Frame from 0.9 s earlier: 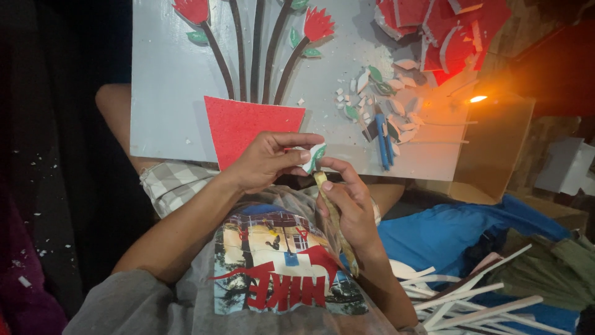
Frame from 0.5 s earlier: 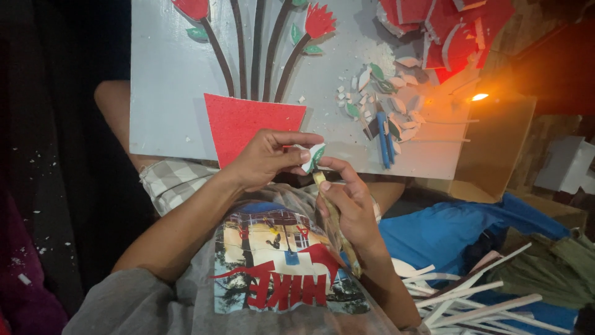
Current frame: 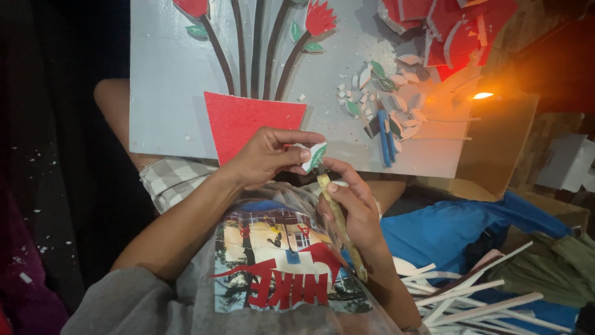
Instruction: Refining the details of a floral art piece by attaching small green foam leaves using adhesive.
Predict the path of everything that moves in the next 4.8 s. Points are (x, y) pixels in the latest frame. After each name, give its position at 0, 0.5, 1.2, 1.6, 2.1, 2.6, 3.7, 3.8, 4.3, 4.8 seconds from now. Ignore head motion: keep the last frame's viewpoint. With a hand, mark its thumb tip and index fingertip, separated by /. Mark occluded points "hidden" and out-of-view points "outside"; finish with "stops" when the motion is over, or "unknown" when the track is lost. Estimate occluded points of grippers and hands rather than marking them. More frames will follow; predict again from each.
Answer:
small green foam leaf: (316, 156) (317, 157) (317, 161) (315, 159) (306, 142) (259, 95) (270, 87) (260, 62) (233, 16) (330, 90)
wooden-handled glue applicator: (340, 225) (338, 223) (343, 225) (343, 225) (348, 195) (335, 142) (361, 142) stops
left hand: (305, 156)/(314, 139) (307, 158)/(316, 140) (308, 159)/(317, 142) (306, 157)/(315, 140) (301, 144)/(308, 121) (261, 107)/(248, 91) (277, 106)/(269, 74) (261, 103)/(249, 72) (176, 100)/(174, 91) (290, 85)/(293, 76)
right hand: (332, 187)/(322, 159) (330, 185)/(322, 160) (329, 189)/(323, 163) (330, 187)/(321, 160) (342, 168)/(340, 148) (325, 140)/(327, 131) (264, 97)/(274, 78) (262, 79)/(264, 57) (243, 9)/(229, 8) (342, 94)/(332, 84)

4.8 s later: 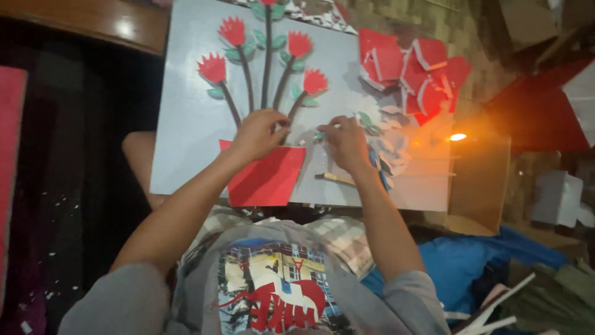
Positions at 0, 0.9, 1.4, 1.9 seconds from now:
small green foam leaf: (319, 136) (321, 123) (318, 131) (315, 139)
blue utility knife: (377, 166) (376, 169) (377, 175) (330, 176)
left hand: (284, 132)/(287, 125) (321, 134)/(327, 127) (324, 132)/(327, 126) (321, 139)/(327, 130)
right hand: (329, 139)/(320, 131) (372, 180)/(381, 170) (370, 184)/(381, 177) (331, 184)/(334, 168)

